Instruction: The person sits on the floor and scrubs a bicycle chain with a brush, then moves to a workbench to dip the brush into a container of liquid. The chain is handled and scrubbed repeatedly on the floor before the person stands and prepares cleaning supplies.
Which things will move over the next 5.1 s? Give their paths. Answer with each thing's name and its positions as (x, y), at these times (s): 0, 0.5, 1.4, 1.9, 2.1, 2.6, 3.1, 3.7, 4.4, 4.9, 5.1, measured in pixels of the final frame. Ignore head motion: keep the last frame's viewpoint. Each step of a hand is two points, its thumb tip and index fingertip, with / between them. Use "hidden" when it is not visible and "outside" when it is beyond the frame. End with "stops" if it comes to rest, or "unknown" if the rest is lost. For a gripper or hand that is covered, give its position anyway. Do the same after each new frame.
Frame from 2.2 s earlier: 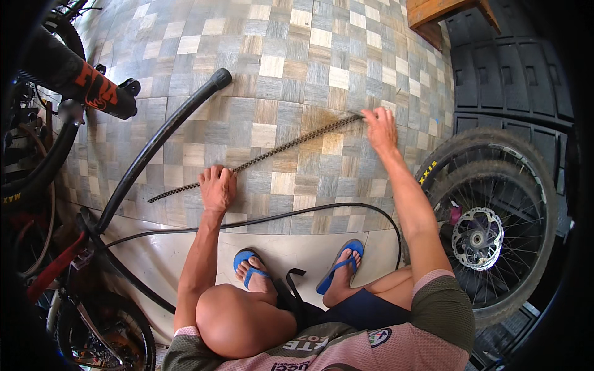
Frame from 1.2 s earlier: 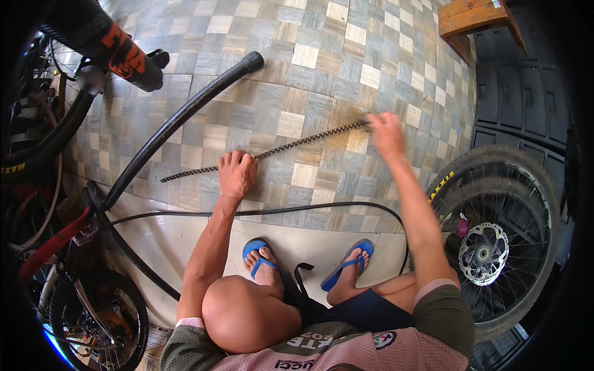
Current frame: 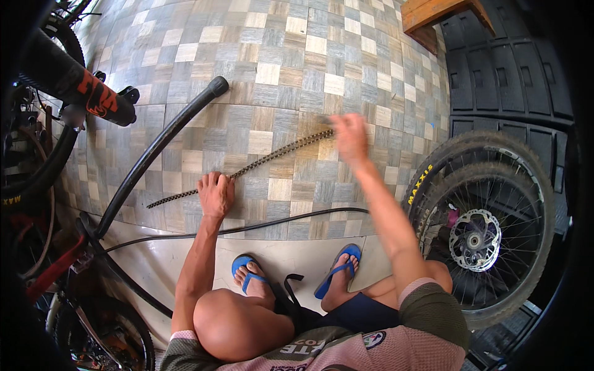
bicycle chain: (262, 160) (261, 161) (261, 160) (252, 163) (252, 162) (252, 158) (253, 169) (252, 168) (252, 168) (247, 165) (254, 160)
wire brush: (329, 121) (394, 118) (364, 154) stops
left hand: (231, 180)/(226, 180) (230, 180)/(225, 178) (159, 211)/(149, 195) (148, 210)/(145, 203) (145, 207)/(144, 205) (146, 207)/(148, 211) (149, 209)/(148, 216) (157, 210)/(155, 205) (154, 213)/(152, 208) (144, 205)/(139, 201) (143, 205)/(140, 200)
right hand: (330, 128)/(331, 130) (394, 125)/(396, 116) (359, 125)/(359, 119) (356, 122)/(357, 118) (359, 115)/(359, 113) (360, 118)/(359, 119) (357, 118)/(361, 123) (360, 116)/(365, 116) stops

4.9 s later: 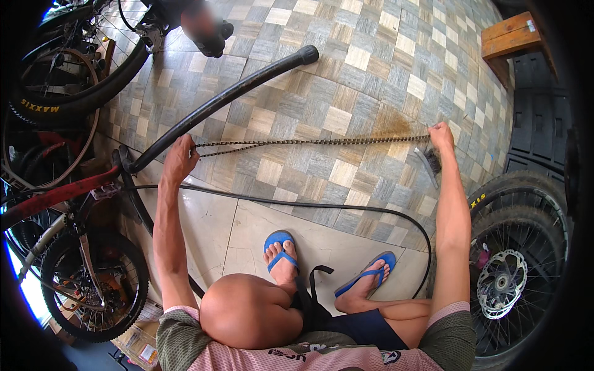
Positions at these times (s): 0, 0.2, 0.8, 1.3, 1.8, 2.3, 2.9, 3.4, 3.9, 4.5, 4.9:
bicycle chain: (315, 142) (317, 142) (316, 141) (314, 137) (315, 138) (316, 139) (321, 140) (324, 143) stops
wire brush: (429, 164) (429, 164) (429, 164) (429, 164) (429, 164) (429, 164) (429, 164) (429, 164) (429, 164) (421, 172) (418, 180)
left hand: (193, 152)/(190, 146) (192, 152)/(191, 146) (210, 156)/(209, 151) (195, 140)/(193, 138) (201, 153)/(203, 149) (202, 155)/(204, 150) (206, 161)/(207, 148) (203, 161)/(204, 154) (203, 162)/(203, 151) (275, 159)/(277, 151) (306, 177)/(308, 170)
right hand: (428, 128)/(433, 129) (429, 128)/(434, 129) (431, 129)/(434, 129) (431, 129)/(434, 129) (431, 129)/(434, 129) (431, 129)/(436, 130) (434, 134)/(434, 128) (431, 138)/(431, 134) (437, 145)/(439, 141) (417, 193)/(429, 187) (419, 195)/(425, 193)

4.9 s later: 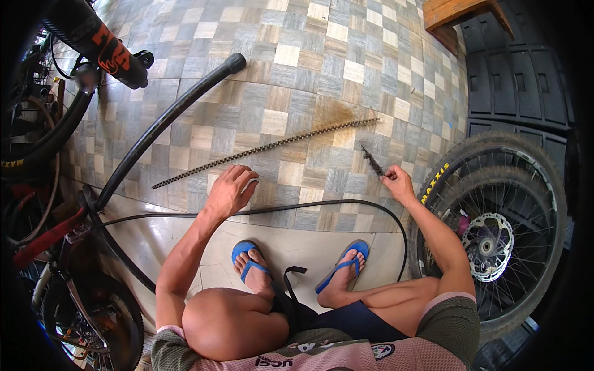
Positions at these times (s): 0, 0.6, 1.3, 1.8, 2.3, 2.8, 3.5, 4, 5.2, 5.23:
wire brush: (374, 163) (329, 167) (297, 142) (315, 127) (333, 128) (309, 136) (355, 110) (376, 102) (318, 138) (338, 132)
left hand: (255, 184)/(255, 177) (293, 178)/(283, 157) (276, 169)/(283, 169) (255, 160)/(250, 144) (251, 162)/(245, 157) unknown
right hand: (379, 178)/(385, 175) (360, 179)/(358, 164) (315, 135)/(318, 126) (316, 135)/(316, 129) (335, 134)/(333, 136) (310, 140)/(309, 143) (358, 124)/(353, 116) (366, 117)/(370, 117) (348, 136)/(349, 133) (357, 134)/(356, 130)

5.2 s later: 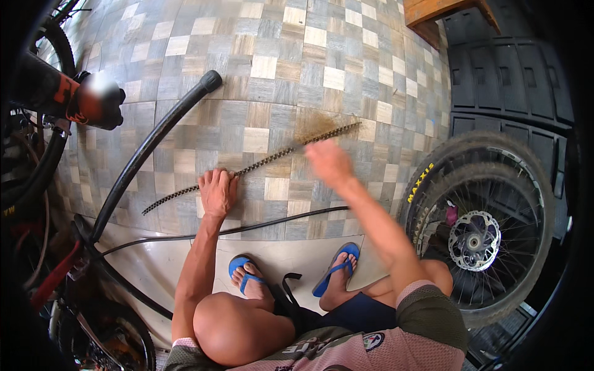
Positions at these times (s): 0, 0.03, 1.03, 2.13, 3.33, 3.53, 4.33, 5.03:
wire brush: (301, 147) (321, 139) (372, 122) (359, 121) (381, 123) (278, 154) (357, 125) (280, 149)
right hand: (331, 141)/(332, 137) (339, 138)/(339, 134) (381, 127)/(376, 123) (368, 132)/(366, 129) (382, 130)/(384, 127) (285, 158)/(289, 158) (352, 124)/(355, 131) (300, 143)/(305, 151)

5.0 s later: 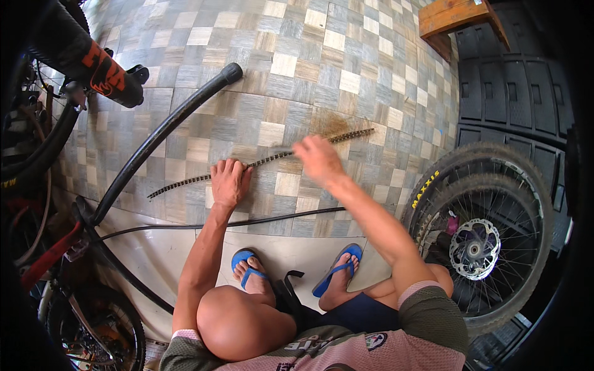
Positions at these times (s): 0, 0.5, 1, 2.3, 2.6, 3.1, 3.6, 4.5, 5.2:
bicycle chain: (265, 160) (263, 160) (250, 165) (266, 154) (267, 152) (265, 153) (263, 152) (264, 153) (268, 154)
wire brush: (292, 149) (343, 119) (244, 162) (336, 135) (340, 127) (350, 125) (355, 128) (305, 201) (305, 201)
left hand: (250, 170)/(243, 168) (252, 170)/(245, 165) (211, 182)/(206, 173) (205, 180)/(204, 174) (204, 179)/(203, 173) (201, 180)/(200, 174) (199, 179)/(198, 174) (209, 180)/(208, 165) (211, 178)/(210, 169)
right hand: (313, 145)/(316, 153) (350, 134)/(352, 129) (255, 168)/(254, 163) (346, 134)/(346, 143) (350, 133)/(348, 138) (355, 130)/(356, 138) (361, 135)/(361, 139) (333, 160)/(333, 153) (368, 137)/(371, 131)

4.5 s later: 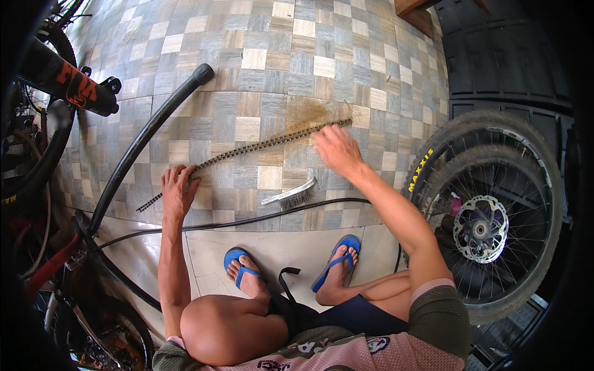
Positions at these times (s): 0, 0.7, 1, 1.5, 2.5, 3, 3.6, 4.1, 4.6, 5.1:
wire brush: (291, 194) (291, 194) (291, 194) (291, 194) (293, 197) (323, 130) (337, 134) (329, 128) (332, 145) (324, 143)
left hand: (194, 182)/(191, 166) (196, 179)/(194, 170) (193, 182)/(191, 173) (229, 197)/(228, 179) (264, 196)/(272, 185) (238, 165)/(239, 154) (231, 169)/(229, 164) stops
right hand: (316, 149)/(316, 141) (351, 121)/(353, 115) (365, 123)/(368, 116) (350, 154)/(348, 146) (290, 192)/(289, 195) (325, 137)/(322, 129) (334, 135)/(335, 136) (336, 136)/(338, 127) (363, 139)/(360, 142) (325, 145)/(328, 151)

